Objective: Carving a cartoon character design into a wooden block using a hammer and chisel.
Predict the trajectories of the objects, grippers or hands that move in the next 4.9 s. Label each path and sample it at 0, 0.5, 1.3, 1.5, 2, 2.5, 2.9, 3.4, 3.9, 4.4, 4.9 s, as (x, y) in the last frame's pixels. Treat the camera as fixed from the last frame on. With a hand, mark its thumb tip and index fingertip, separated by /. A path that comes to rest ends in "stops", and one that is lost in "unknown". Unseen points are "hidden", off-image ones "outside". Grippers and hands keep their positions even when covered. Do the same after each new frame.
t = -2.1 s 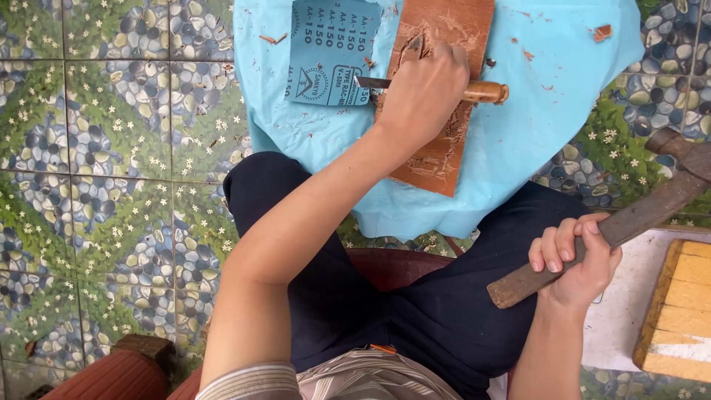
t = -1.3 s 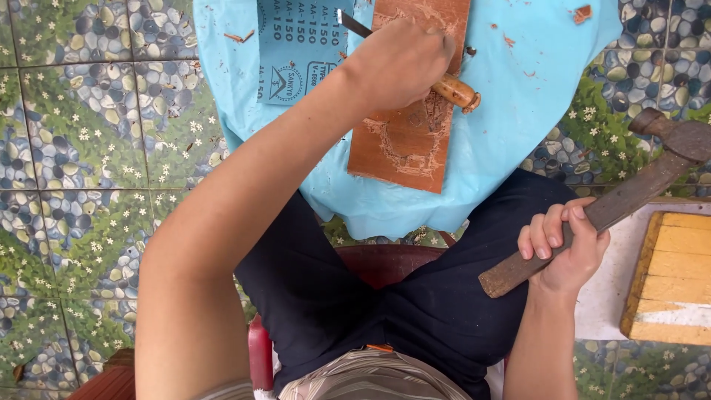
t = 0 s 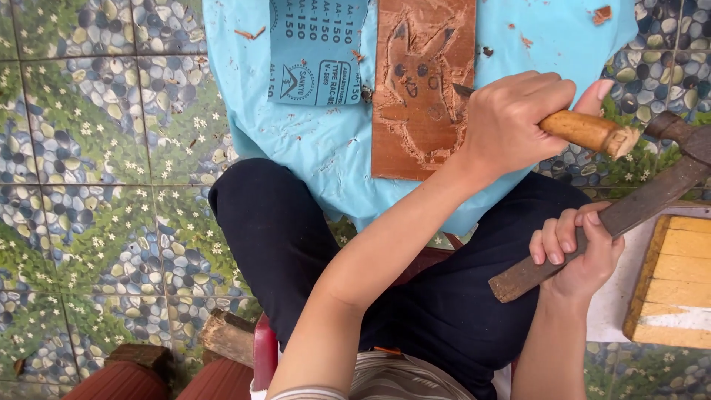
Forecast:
chisel with wooden handle: (547, 120) (540, 131) (539, 123) (539, 104) (543, 92) (548, 87) (536, 97) (558, 116) (539, 126) (567, 98) (579, 116)
claw hammer: (624, 213) (625, 211) (635, 347) (615, 363) (657, 303) (647, 348) (623, 287) (624, 224) (647, 258) (619, 349) (621, 309)
left hand: (603, 96)/(547, 125) (549, 132)/(558, 141) (551, 122)/(553, 131) (574, 101)/(583, 108) (556, 98)/(557, 102) (565, 94)/(564, 106) (552, 95)/(543, 105) (559, 114)/(556, 120) (564, 107)/(537, 127) (578, 96)/(592, 96) (584, 111)/(609, 101)
right hand: (586, 215)/(576, 227) (584, 212)/(574, 226) (626, 320)/(615, 330) (626, 339)/(602, 360) (629, 283)/(631, 278) (697, 380)/(700, 379) (622, 248)/(606, 280) (601, 208)/(580, 230) (642, 235)/(620, 251) (679, 355)/(662, 370) (618, 259)/(604, 298)

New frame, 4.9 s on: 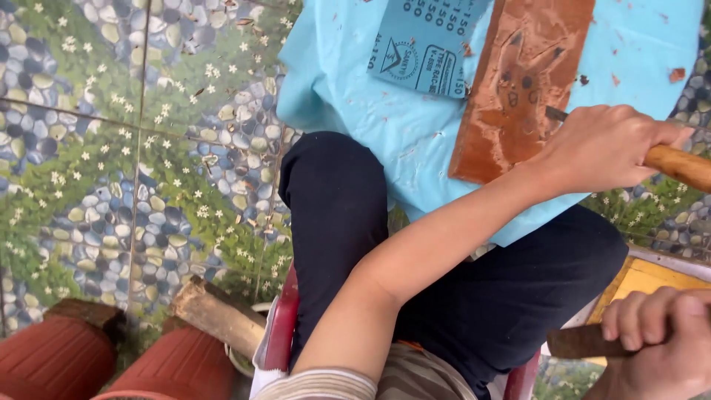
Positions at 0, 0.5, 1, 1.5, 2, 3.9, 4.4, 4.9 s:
chisel with wooden handle: (644, 153) (587, 151) (590, 56) (488, 40) (512, 86) (509, 265) (414, 281) (403, 278)
claw hammer: (678, 331) (693, 250) (675, 235) (681, 228) (686, 226) hidden (663, 241) (678, 228)
blue sandpaper sheet: (429, 40) (429, 40) (429, 40) (535, 3) (576, 48) (416, 16) stops
left hand: (650, 150)/(679, 147) (590, 149)/(595, 158) (624, 70)/(639, 43) (521, 18)/(557, 12) (516, 91)/(547, 89) (522, 276)/(500, 276) (428, 277)/(404, 267) (397, 275)/(382, 264)
right hand: (681, 288)/(663, 320) (699, 233)/(666, 243) (677, 227)/(643, 233) (665, 221)/(639, 231) (664, 218)/(639, 228) unknown

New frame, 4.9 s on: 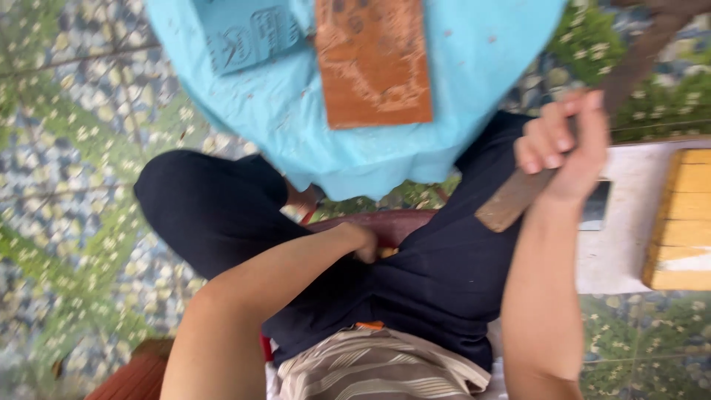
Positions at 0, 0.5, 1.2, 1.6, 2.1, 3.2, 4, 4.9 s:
chisel with wooden handle: (384, 252) (363, 246) (356, 241) (377, 230) (402, 235) outside (365, 8) (488, 53)
claw hammer: (600, 102) (567, 108) (564, 93) (572, 104) (549, 122) (544, 105) (548, 107) (657, 167)
left hand: (376, 250)/(361, 243) (344, 242)/(341, 230) (353, 256)/(359, 244) (405, 250)/(378, 240) (440, 252)/(450, 235) outside outside/(357, 15) outside/(497, 57)
right hand: (593, 99)/(568, 108) (547, 98)/(540, 123) (535, 91)/(531, 114) (542, 98)/(536, 124) (530, 108)/(522, 127) (514, 102)/(513, 127) (518, 104)/(518, 131) (602, 168)/(595, 167)

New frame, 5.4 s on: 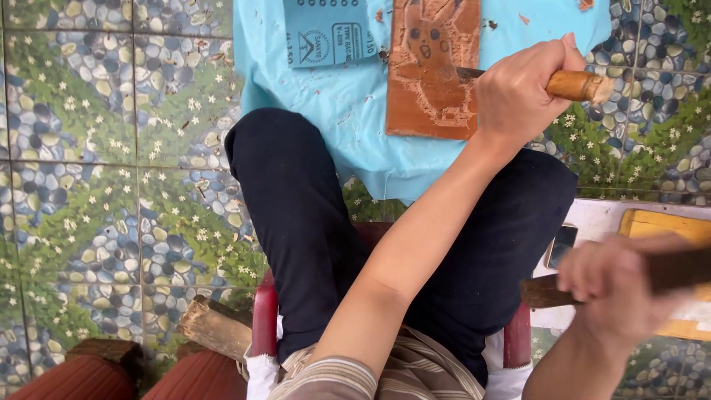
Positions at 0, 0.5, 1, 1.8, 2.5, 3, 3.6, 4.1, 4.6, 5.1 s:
chisel with wooden handle: (539, 81) (536, 89) (536, 89) (431, 93) (437, 4) (435, 10) outside outside (403, 13) outside
claw hammer: (661, 272) (641, 236) (652, 274) (643, 199) (637, 159) (632, 151) (630, 155) (626, 162) stops
left hand: (573, 46)/(553, 86) (570, 51)/(552, 90) (573, 64)/(562, 87) (447, 52)/(444, 96) outside/(450, 17) (459, 97)/(456, 6) (439, 74)/(415, 3) (440, 73)/outside (452, 94)/(421, 14) (449, 58)/outside
right hand: (619, 247)/(608, 284) (617, 230)/(600, 261) (646, 225)/(636, 268) (618, 178)/(613, 194) (600, 154)/(599, 163) (606, 151)/(598, 156) (613, 156)/(601, 163) (612, 161)/(600, 167) (615, 160)/(602, 167) (618, 158)/(604, 165)

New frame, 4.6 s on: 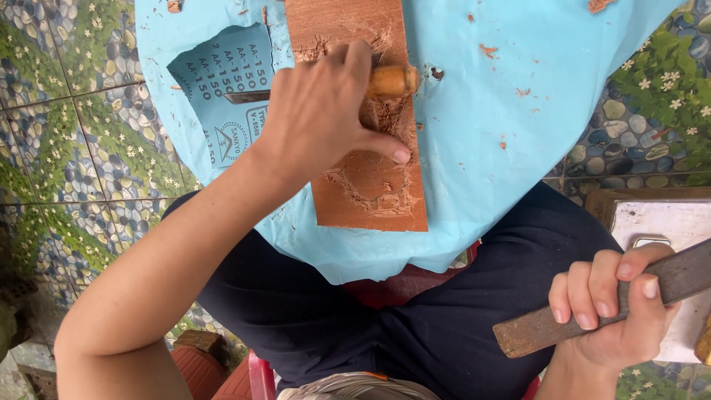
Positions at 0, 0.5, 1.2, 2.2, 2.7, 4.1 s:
chisel with wooden handle: (324, 89) (317, 65) (290, 102) (400, 208) (453, 166) (443, 171)
claw hammer: (658, 282) (660, 283) (671, 289) outside outside outside
left hand: (412, 163)/(346, 86) (402, 121)/(337, 56) (324, 57)/(313, 102) (450, 203)/(428, 229) (492, 185)/(485, 192) (488, 189)/(462, 196)
right hand: (640, 275)/(619, 280) (644, 275)/(621, 279) (642, 276)/(620, 283) outside outside outside

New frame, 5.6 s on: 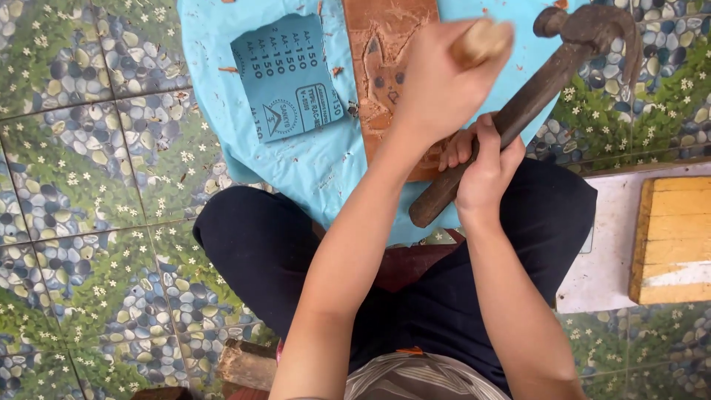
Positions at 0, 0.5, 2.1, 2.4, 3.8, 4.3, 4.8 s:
chisel with wooden handle: (455, 67) (522, 120) (514, 109) (516, 104) (373, 139) (390, 103) (515, 97)
claw hammer: (522, 109) (665, 323) (689, 312) hidden (518, 132) (522, 123) (643, 245)
left hand: (508, 35)/(462, 69) (558, 117)/(558, 121) (539, 124)/(539, 122) (544, 116)/(542, 116) (400, 95)/(381, 146) (427, 61)/(393, 106) (551, 94)/(559, 87)
right hand: (481, 116)/(477, 148) (678, 274)/(656, 321) (670, 288)/(656, 324) unknown

